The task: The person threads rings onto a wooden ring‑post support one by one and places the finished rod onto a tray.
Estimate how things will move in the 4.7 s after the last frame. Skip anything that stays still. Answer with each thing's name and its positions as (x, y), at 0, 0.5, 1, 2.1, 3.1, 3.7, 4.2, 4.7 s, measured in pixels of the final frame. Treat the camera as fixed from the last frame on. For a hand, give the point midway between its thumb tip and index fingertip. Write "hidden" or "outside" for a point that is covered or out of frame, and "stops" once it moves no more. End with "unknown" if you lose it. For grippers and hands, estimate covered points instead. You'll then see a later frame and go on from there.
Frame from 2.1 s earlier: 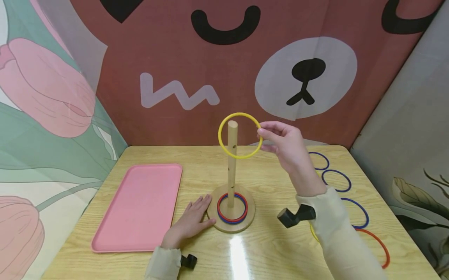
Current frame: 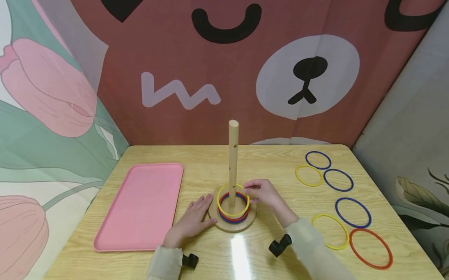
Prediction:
yellow plastic ring: (330, 232) (330, 232) (330, 232) (330, 232) (330, 232) (330, 231) (330, 230) (321, 228)
right hand: (246, 189) (246, 195) (246, 198) (290, 193) (329, 210) (332, 218) (338, 219) (332, 218)

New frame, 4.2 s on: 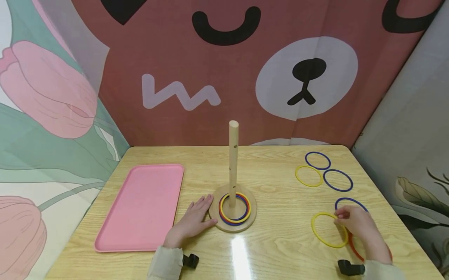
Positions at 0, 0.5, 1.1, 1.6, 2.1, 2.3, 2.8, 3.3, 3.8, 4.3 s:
yellow plastic ring: (330, 229) (321, 228) (310, 221) (301, 204) (296, 174) (293, 162) (273, 139) (253, 131) (239, 136) (238, 152)
right hand: (337, 219) (332, 218) (324, 213) (317, 198) (313, 170) (312, 159) (295, 135) (275, 124) (260, 129) (257, 144)

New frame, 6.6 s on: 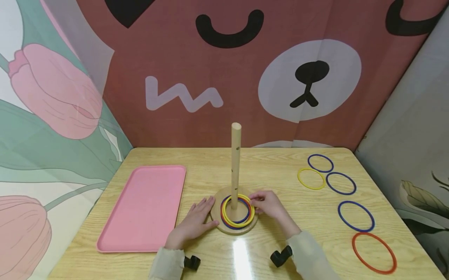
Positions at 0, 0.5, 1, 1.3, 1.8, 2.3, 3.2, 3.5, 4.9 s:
yellow plastic ring: (311, 179) (311, 179) (311, 179) (311, 179) (311, 179) (312, 179) (307, 190) (306, 195) (291, 176)
right hand: (251, 202) (263, 193) (287, 179) (299, 173) (315, 169) (320, 172) (316, 181) (316, 187) (305, 171)

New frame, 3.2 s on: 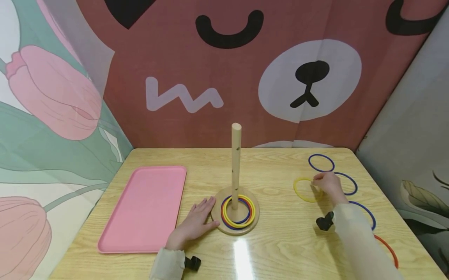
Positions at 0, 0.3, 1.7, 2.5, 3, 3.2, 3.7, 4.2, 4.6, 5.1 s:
yellow plastic ring: (308, 190) (307, 195) (292, 176) (280, 150) (268, 136) (258, 134) (240, 145) (239, 160) (238, 174) (239, 197)
right hand: (317, 181) (317, 187) (305, 171) (297, 145) (286, 132) (278, 129) (262, 139) (258, 153) (255, 168) (252, 188)

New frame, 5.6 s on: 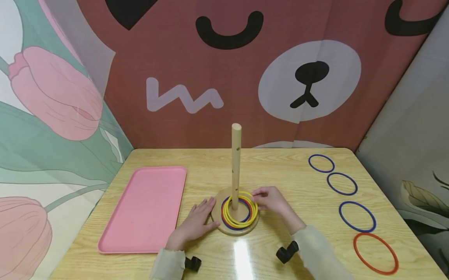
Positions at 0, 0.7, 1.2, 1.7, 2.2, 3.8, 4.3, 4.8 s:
red plastic ring: (375, 254) (375, 254) (375, 254) (375, 254) (375, 254) hidden (375, 253) (363, 232)
right hand: (253, 198) (254, 201) (268, 192) (301, 194) (337, 207) unknown

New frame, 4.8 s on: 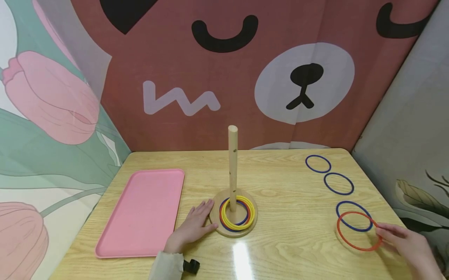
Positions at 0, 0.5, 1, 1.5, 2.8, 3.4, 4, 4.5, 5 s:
red plastic ring: (359, 231) (322, 188) (298, 160) (266, 139) (238, 186) (239, 208) (240, 211) stops
right hand: (374, 226) (338, 182) (315, 153) (285, 130) (251, 176) (247, 195) (249, 200) (270, 190) (301, 183)

